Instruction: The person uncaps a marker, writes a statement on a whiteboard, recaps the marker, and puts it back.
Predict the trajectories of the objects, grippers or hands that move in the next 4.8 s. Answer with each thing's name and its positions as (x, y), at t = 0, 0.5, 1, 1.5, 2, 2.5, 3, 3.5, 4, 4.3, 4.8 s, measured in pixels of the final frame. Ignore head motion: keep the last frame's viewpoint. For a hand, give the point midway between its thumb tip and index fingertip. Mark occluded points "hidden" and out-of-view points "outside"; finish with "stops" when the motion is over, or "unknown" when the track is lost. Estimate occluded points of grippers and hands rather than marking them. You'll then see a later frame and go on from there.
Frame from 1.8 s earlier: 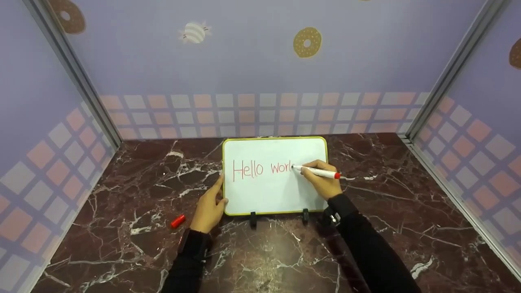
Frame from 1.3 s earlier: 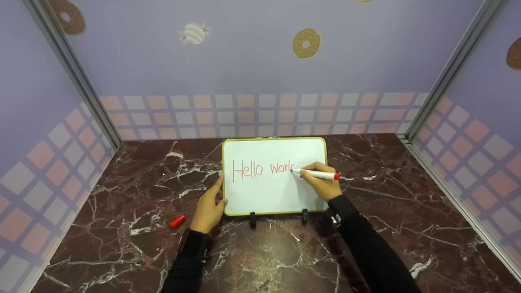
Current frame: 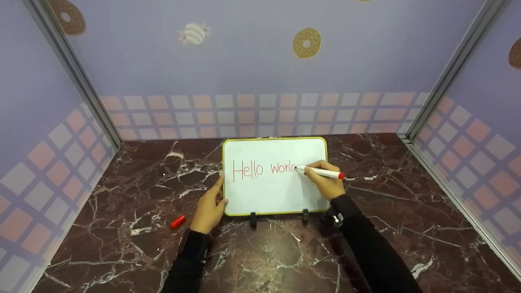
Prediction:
right hand: (303, 166) (303, 162) (302, 160) (302, 161) (302, 164) (303, 167) (304, 169) (305, 169) (306, 169) (308, 166) (313, 160)

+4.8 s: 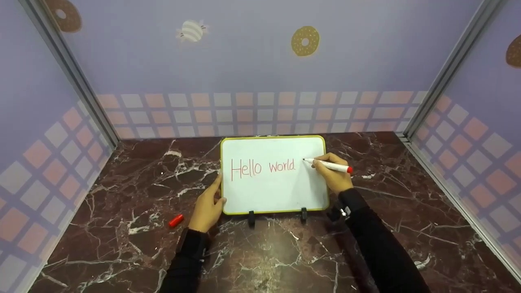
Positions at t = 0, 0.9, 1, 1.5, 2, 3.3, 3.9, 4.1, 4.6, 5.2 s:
white marker with red end: (329, 165) (329, 164) (329, 164) (329, 167) (329, 171) (328, 173) (328, 174) (328, 174) (330, 173) (325, 183)
right hand: (311, 159) (311, 158) (311, 158) (311, 162) (311, 166) (310, 168) (310, 169) (310, 169) (312, 168) (306, 175)

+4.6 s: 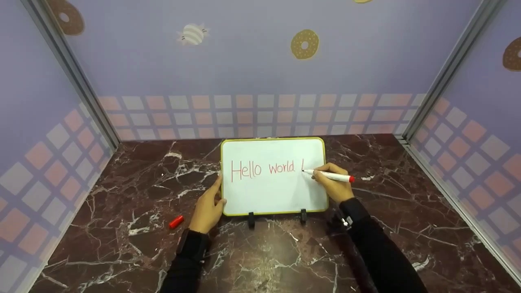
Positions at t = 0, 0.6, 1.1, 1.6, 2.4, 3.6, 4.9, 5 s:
white marker with red end: (330, 175) (325, 185) (327, 187) (326, 188) (327, 188) (325, 188) (305, 201) (304, 202)
red marker cap: (176, 222) (176, 222) (176, 222) (177, 221) (178, 219) (205, 197) (264, 199) (264, 200)
left hand: (221, 184) (221, 184) (218, 183) (186, 191) (175, 215) (205, 193) (263, 197) (265, 198)
right hand: (312, 169) (306, 177) (307, 178) (306, 180) (307, 179) (305, 180) (284, 197) (282, 198)

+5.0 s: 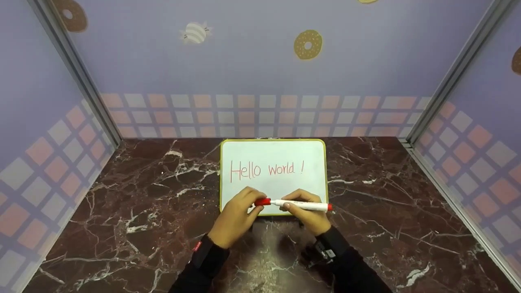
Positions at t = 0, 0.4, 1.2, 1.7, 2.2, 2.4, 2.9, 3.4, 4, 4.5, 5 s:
white marker with red end: (302, 205) (301, 208) (300, 208) (300, 207) (300, 207) (301, 206) (300, 207) (289, 201) (285, 203) (286, 202) (316, 180)
red marker cap: (262, 202) (268, 207) (268, 208) (270, 208) (271, 207) (271, 208) (267, 207) (257, 201) (254, 199) (257, 196) (291, 166)
left hand: (263, 200) (269, 205) (267, 207) (269, 206) (270, 206) (270, 206) (268, 206) (258, 200) (255, 198) (254, 195) (242, 187)
right hand: (281, 200) (277, 204) (275, 205) (276, 204) (276, 204) (276, 205) (274, 204) (284, 199) (286, 202) (289, 201) (318, 183)

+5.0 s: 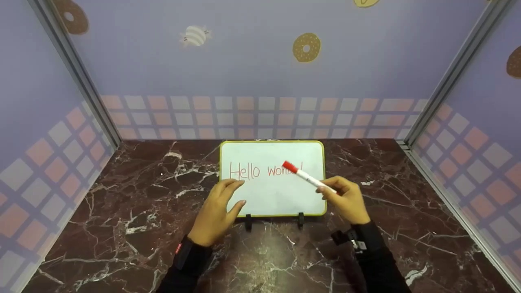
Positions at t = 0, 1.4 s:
white marker with red end: (314, 181) (371, 193)
red marker cap: (290, 167) (362, 182)
left hand: (241, 188) (218, 194)
right hand: (317, 184) (373, 194)

